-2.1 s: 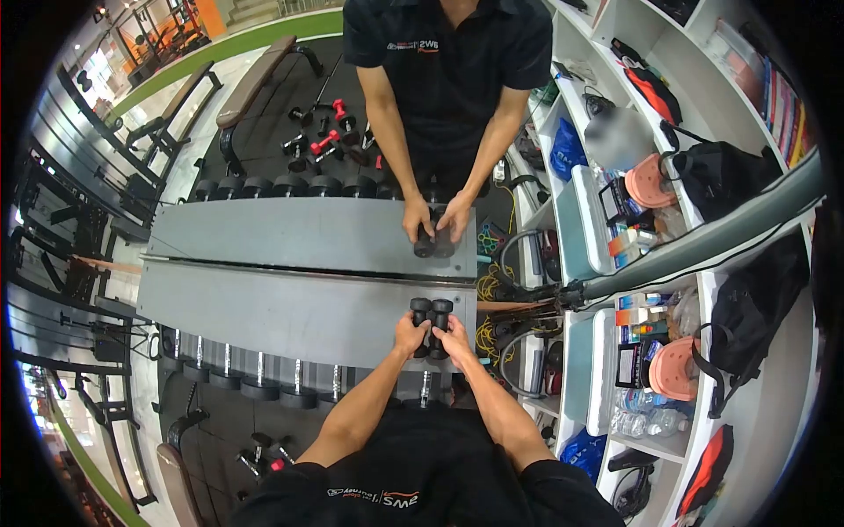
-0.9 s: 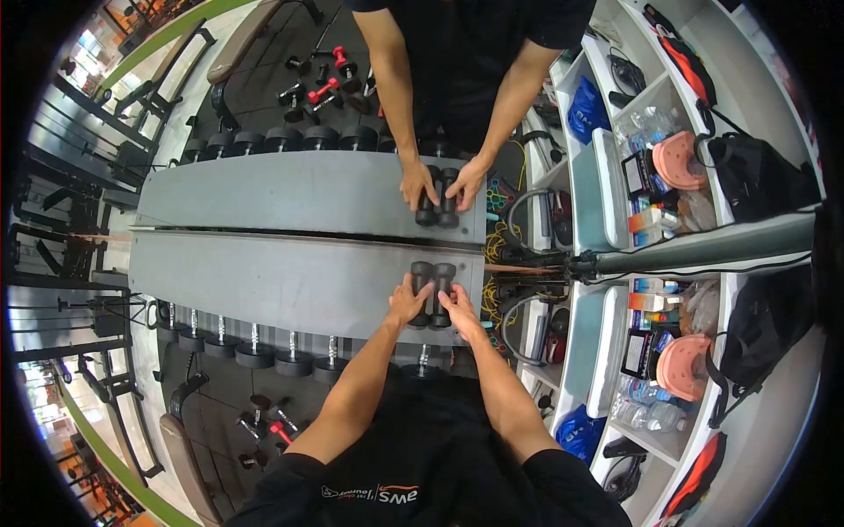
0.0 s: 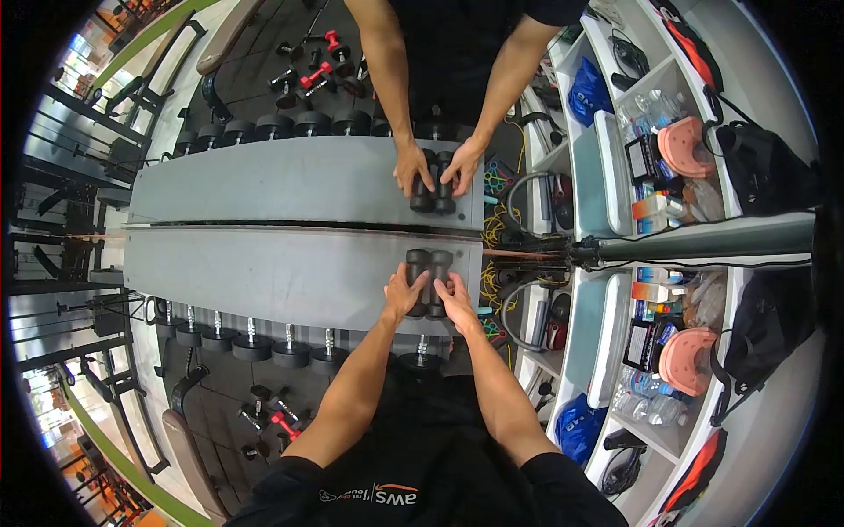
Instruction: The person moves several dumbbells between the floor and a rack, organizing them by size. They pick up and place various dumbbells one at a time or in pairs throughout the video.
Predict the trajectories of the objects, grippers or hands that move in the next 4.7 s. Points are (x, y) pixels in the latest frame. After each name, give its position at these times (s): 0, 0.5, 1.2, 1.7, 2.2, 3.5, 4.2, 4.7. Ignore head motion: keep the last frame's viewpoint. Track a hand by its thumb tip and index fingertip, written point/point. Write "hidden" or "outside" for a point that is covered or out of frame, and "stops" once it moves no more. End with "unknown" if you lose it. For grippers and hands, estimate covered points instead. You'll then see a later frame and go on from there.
left hand: (427, 274)/(411, 267) (428, 273)/(410, 269) (417, 323)/(396, 305) (388, 389)/(376, 367) (323, 463)/(319, 441) (251, 517)/(250, 501) (181, 470)/(185, 458) (166, 486)/(169, 479)
right hand: (436, 281)/(446, 274) (436, 280)/(446, 273) (433, 330)/(443, 296) (395, 403)/(394, 360) (344, 479)/(326, 441) (217, 495)/(216, 479) (141, 443)/(148, 437) (132, 462)/(141, 461)

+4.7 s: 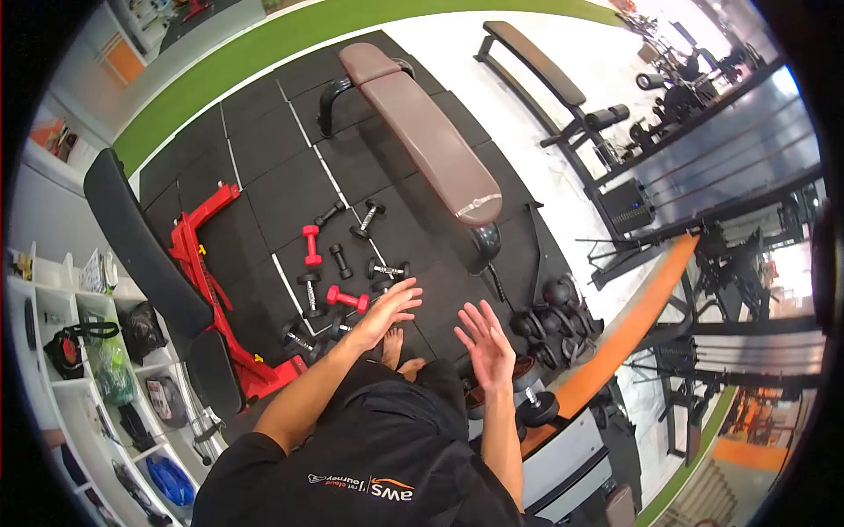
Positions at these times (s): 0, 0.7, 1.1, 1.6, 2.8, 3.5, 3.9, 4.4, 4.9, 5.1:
left hand: (406, 292)/(414, 281) (436, 203)/(431, 202) (410, 178)/(405, 178) (319, 151)/(319, 157) (315, 181)/(310, 192) (331, 207)/(331, 216) (334, 245)/(331, 247) (347, 269)/(346, 265) (330, 271)/(346, 267) (335, 267)/(349, 265)
right hand: (495, 330)/(482, 302) (542, 167)/(516, 163) (492, 121)/(467, 127) (368, 82)/(352, 100) (265, 128)/(273, 149) (265, 173)/(273, 174) (281, 212)/(298, 213) (319, 229)/(324, 227) (328, 223)/(325, 211) (329, 219)/(323, 209)

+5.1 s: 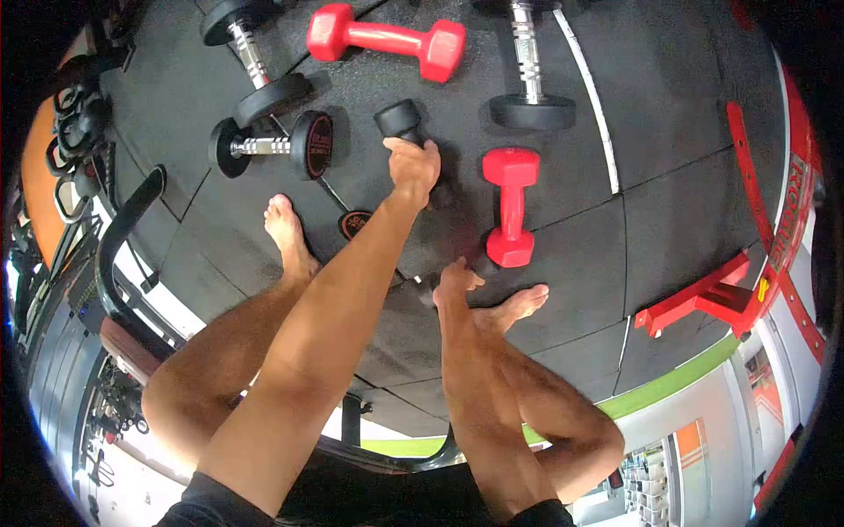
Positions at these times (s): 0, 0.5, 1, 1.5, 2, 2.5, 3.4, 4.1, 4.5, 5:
medium black dumbbell: (415, 155) (396, 176) (340, 329) outside hidden hidden hidden hidden hidden hidden
medium black dumbbell: (455, 275) (460, 281) (464, 304) (458, 514) hidden hidden hidden hidden hidden hidden
left hand: (437, 140)/(396, 144) (417, 176)/(398, 175) (363, 329)/(350, 312) outside unknown
right hand: (461, 257)/(474, 278) (461, 261)/(481, 270) (464, 287)/(467, 288) (457, 478)/(462, 467) unknown

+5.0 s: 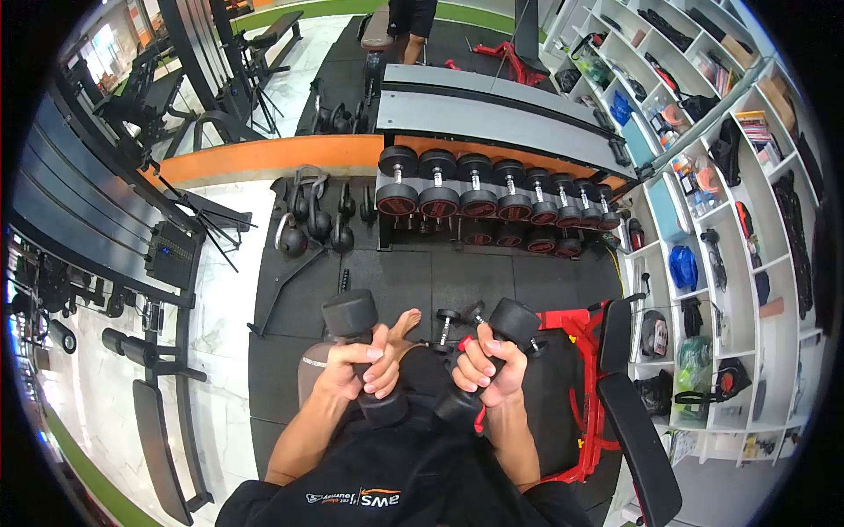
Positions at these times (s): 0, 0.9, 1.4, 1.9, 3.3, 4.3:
medium black dumbbell: (367, 360) (494, 160) (530, 129) (549, 96) (662, 161) (666, 132)
medium black dumbbell: (487, 365) (565, 206) (590, 182) (610, 162) (690, 192) (691, 156)
left hand: (374, 350)/(366, 357) (506, 162)/(494, 164) (538, 131)/(530, 131) (555, 96)/(547, 98) (665, 162)/(660, 161) (669, 134)/(666, 135)
right hand: (494, 340)/(495, 355) (569, 194)/(569, 205) (596, 177)/(594, 185) (618, 159)/(616, 167) (692, 189)/(691, 196) (690, 152)/(690, 156)

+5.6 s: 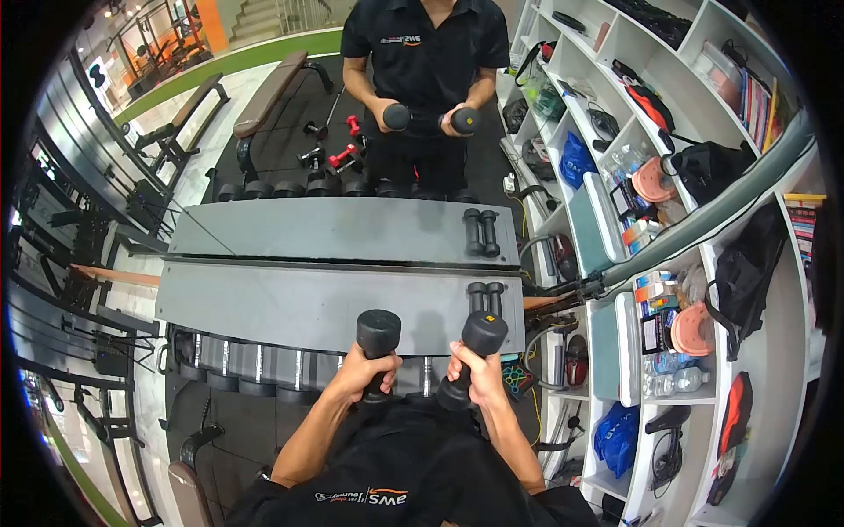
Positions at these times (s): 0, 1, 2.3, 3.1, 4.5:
medium black dumbbell: (376, 362) (391, 337) (427, 308) (434, 307) (434, 307)
medium black dumbbell: (468, 364) (456, 312) stops
left hand: (401, 361)/(390, 363) (404, 333)/(398, 333) (438, 305)/(425, 303) (445, 301)/(428, 303) (445, 305)/(425, 298)
right hand: (453, 345)/(458, 346) (444, 301)/(450, 303) (446, 295)/(455, 301) (447, 296)/(456, 302) (457, 309)/(464, 296)

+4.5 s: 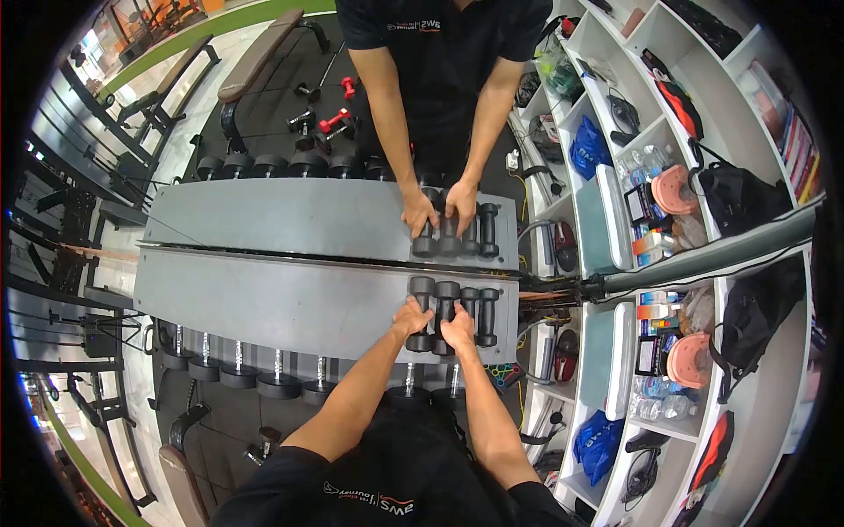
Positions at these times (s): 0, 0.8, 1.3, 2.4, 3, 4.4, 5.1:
left hand: (432, 313)/(411, 301) (421, 344)/(407, 325) (394, 391)/(383, 368) (291, 493)/(275, 471) outside/(257, 517) outside outside
right hand: (445, 320)/(454, 304) (464, 366)/(470, 345) (456, 398)/(465, 369) (321, 490)/(304, 463) outside/(246, 508) (185, 512)/(179, 504) (175, 513)/(173, 508)

